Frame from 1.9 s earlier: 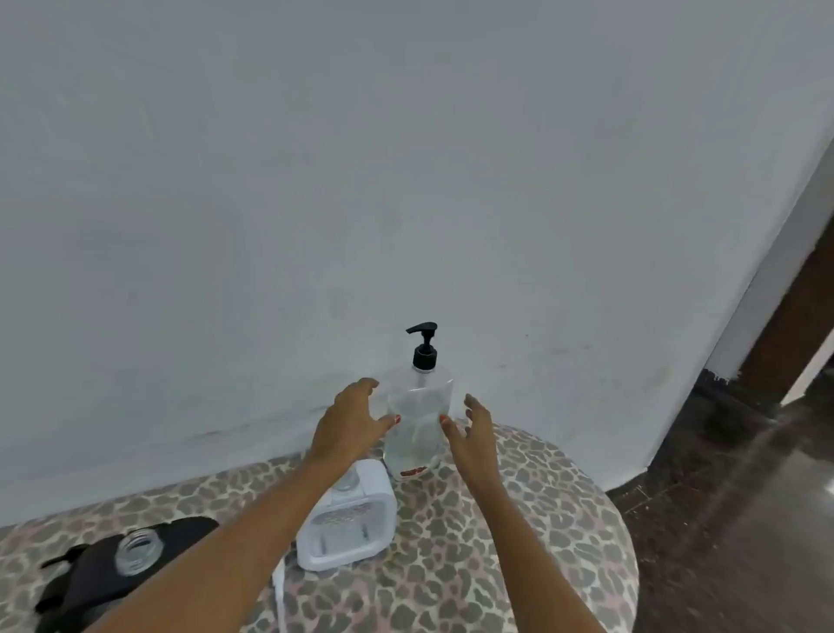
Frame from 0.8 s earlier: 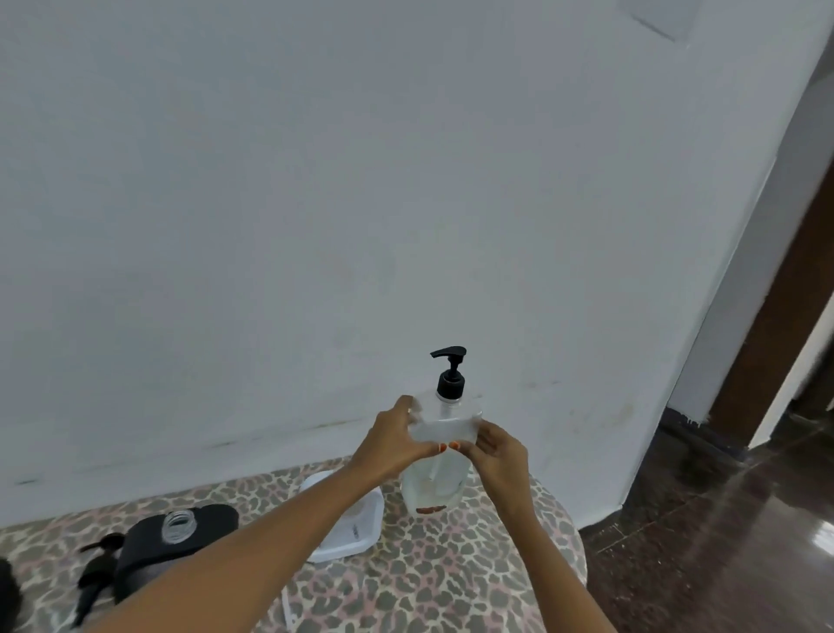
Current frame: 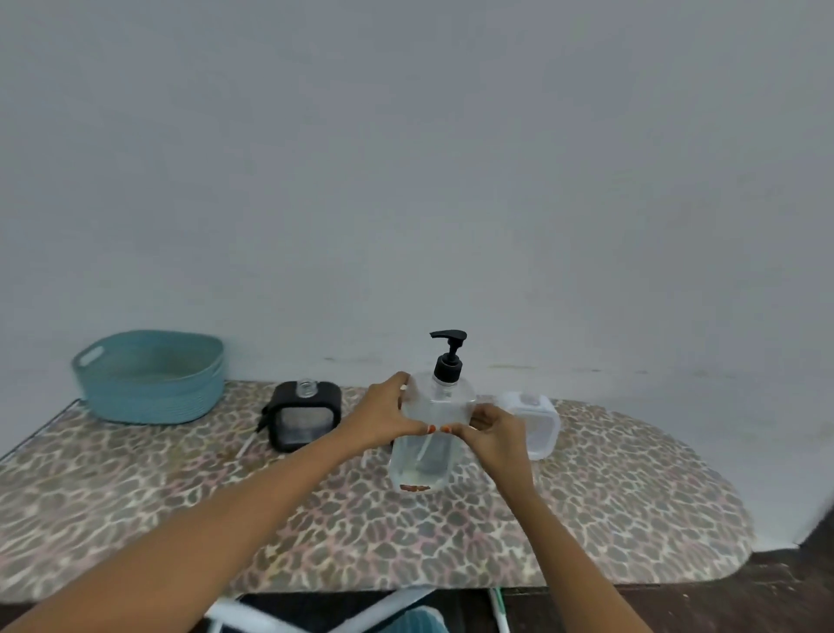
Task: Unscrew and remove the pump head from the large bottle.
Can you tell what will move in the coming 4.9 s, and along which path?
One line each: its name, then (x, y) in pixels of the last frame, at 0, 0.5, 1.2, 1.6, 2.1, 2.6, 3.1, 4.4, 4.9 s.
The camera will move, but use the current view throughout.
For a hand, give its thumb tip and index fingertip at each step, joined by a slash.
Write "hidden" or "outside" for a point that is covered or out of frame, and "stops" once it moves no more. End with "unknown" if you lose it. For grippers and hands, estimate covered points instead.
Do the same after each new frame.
large clear plastic bottle: (430, 435) (390, 454) stops
black pump head with long tube: (450, 360) (403, 385) (403, 377) stops
left hand: (434, 426)/(418, 388) (390, 451)/(382, 403) (405, 428)/(390, 381) (402, 432)/(386, 386) stops
right hand: (445, 426)/(460, 422) (402, 451)/(418, 437) (382, 383)/(406, 374) (383, 386)/(395, 384) (386, 388)/(397, 373) (383, 383)/(404, 354) (375, 388)/(403, 365) (391, 389)/(406, 360) (392, 389)/(405, 357)

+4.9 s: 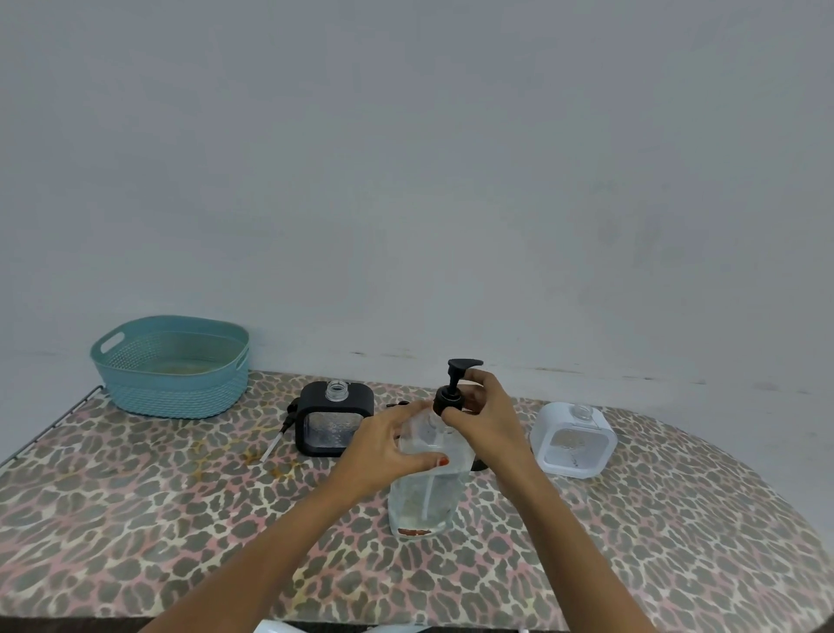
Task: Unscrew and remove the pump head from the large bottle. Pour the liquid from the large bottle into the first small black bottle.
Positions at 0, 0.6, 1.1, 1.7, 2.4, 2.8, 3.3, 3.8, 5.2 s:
black pump head with long tube: (451, 392) (450, 392) (452, 390) (538, 317) (614, 285) (689, 347) (676, 512) (650, 539) (624, 523)
left hand: (446, 459)/(432, 398) (447, 458)/(433, 401) (447, 460)/(429, 399) (445, 460)/(435, 400) (446, 461)/(434, 401) (447, 467)/(428, 401) (448, 464)/(432, 395) (439, 463)/(428, 399) (367, 419)/(344, 361)
right hand: (439, 407)/(453, 369) (426, 402)/(453, 374) (431, 403)/(453, 385) (515, 322)/(532, 306) (593, 290)/(611, 266) (677, 336)/(682, 330) (663, 500)/(658, 521) (633, 526)/(647, 561) (418, 494)/(427, 440)

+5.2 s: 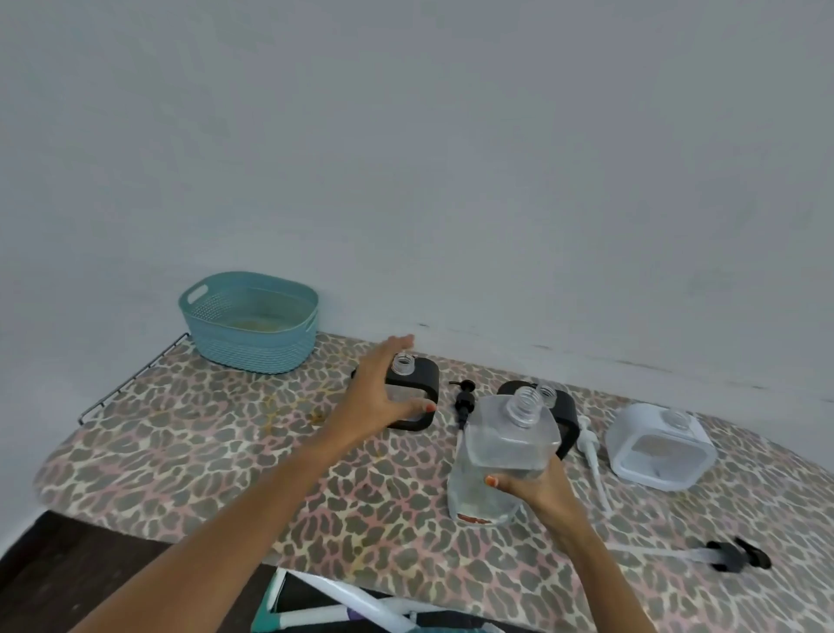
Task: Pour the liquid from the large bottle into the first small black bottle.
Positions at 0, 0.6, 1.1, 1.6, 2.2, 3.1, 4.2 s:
large clear plastic bottle: (502, 459) (502, 458) (505, 463) (482, 448) (482, 414) (492, 418) (494, 417)
small black square bottle: (405, 393) (400, 392) (377, 407) (361, 465) (380, 468) (377, 473) (382, 476)
left hand: (436, 400)/(415, 336) (402, 396)/(389, 362) (382, 408)/(361, 370) (368, 466)/(357, 405) (389, 467)/(378, 408) (391, 472)/(381, 413) (395, 470)/(385, 416)
right hand: (488, 489)/(497, 430) (489, 494)/(501, 435) (475, 484)/(512, 430) (455, 473)/(496, 420) (467, 439)/(486, 382) (467, 442)/(483, 390) (475, 440)/(487, 388)

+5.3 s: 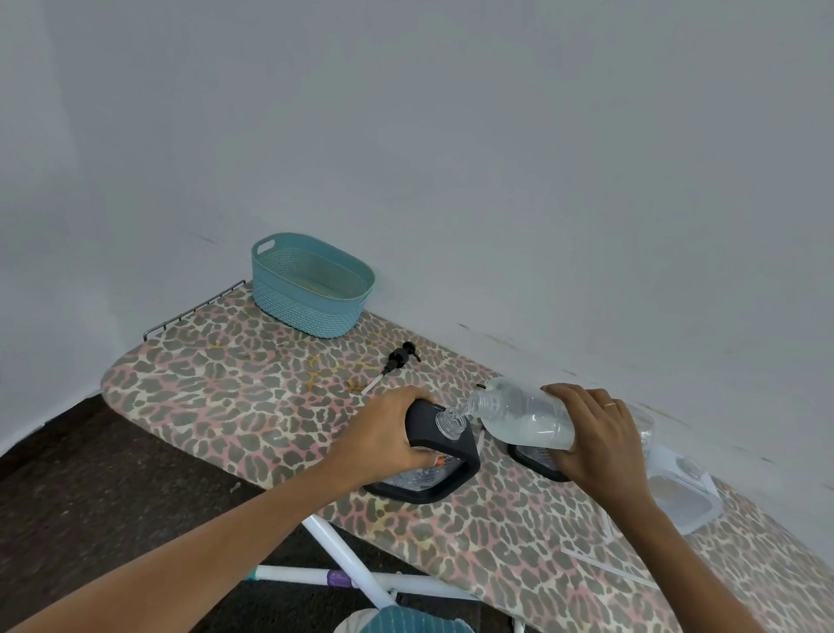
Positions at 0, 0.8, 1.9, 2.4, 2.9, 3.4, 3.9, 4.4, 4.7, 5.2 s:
large clear plastic bottle: (550, 419) (559, 418) (560, 418) (563, 419) (565, 419) (568, 419) (569, 421) (564, 424) (554, 428) (550, 448)
small black square bottle: (425, 452) (425, 455) (427, 459) (433, 462) (437, 463) (441, 464) (442, 464) (445, 464) (447, 460) (447, 421)
left hand: (442, 449)/(439, 402) (443, 452)/(438, 403) (445, 455)/(439, 404) (449, 458)/(441, 405) (454, 462)/(442, 404) (457, 464)/(447, 408) (459, 463)/(449, 409) (463, 462)/(451, 408) (460, 458)/(450, 404) (457, 421)/(450, 375)
right hand: (526, 435)/(545, 391) (533, 434)/(550, 390) (541, 433)/(551, 394) (550, 432)/(554, 391) (550, 434)/(557, 392) (555, 433)/(559, 391) (561, 434)/(560, 393) (552, 439)/(558, 396) (534, 443)/(554, 399) (518, 462)/(569, 424)

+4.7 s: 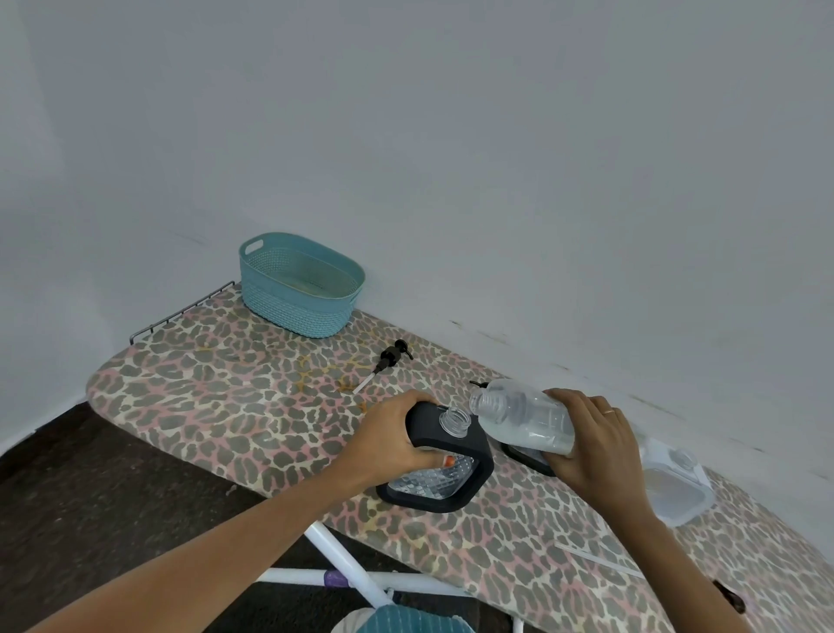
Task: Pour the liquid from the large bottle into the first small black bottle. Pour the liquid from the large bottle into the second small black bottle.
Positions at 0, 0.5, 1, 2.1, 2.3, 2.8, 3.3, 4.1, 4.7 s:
large clear plastic bottle: (545, 423) (542, 443) (551, 448) (579, 490) (606, 510) (658, 543) (660, 554) (605, 459) (576, 455)
small black square bottle: (438, 458) (437, 419) (433, 381) (424, 374) stops
small black square bottle: (528, 457) (528, 457) (528, 457) (528, 457) (528, 457) (528, 457) (592, 435) (503, 475) (478, 486)
left hand: (451, 455)/(440, 402) (448, 419)/(441, 372) (439, 382)/(436, 345) (449, 368)/(445, 313) (489, 367)/(486, 314) (551, 442)/(541, 379) (550, 442)/(544, 405) (476, 476)/(487, 425) (464, 483)/(475, 429)
right hand: (524, 439)/(544, 395) (509, 458)/(560, 418) (525, 468)/(566, 426) (548, 504)/(599, 459) (569, 523)/(618, 477) (623, 540)/(660, 500) (619, 555)/(668, 515) (572, 491)/(622, 444) (555, 467)/(577, 427)

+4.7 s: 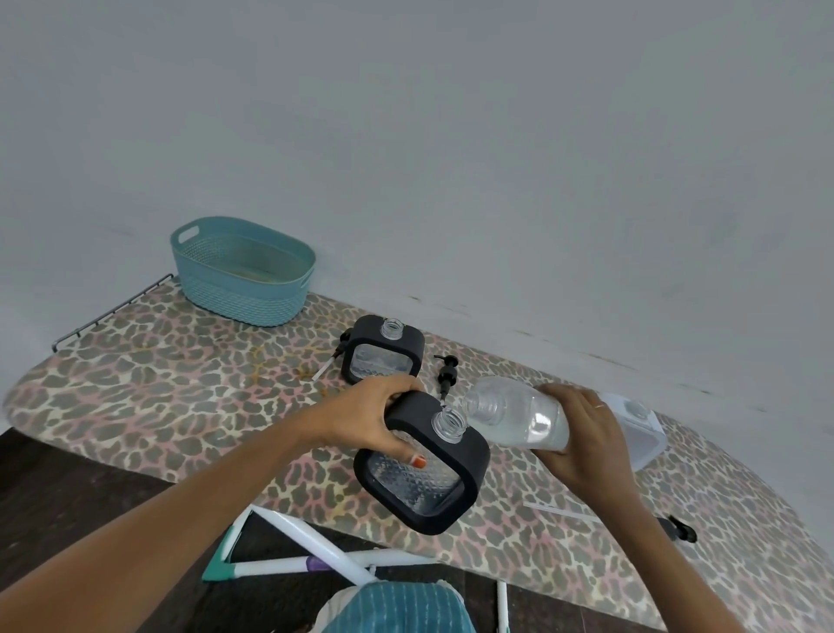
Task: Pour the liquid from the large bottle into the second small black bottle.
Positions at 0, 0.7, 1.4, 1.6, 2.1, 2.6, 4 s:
large clear plastic bottle: (534, 418) (547, 416) (557, 416) (558, 416) (561, 416) (561, 414) (567, 409)
right hand: (514, 432)/(533, 390) (531, 434)/(540, 388) (541, 437)/(545, 388) (542, 437)/(546, 388) (548, 436)/(547, 386) (552, 436)/(548, 384) (557, 428)/(555, 381)

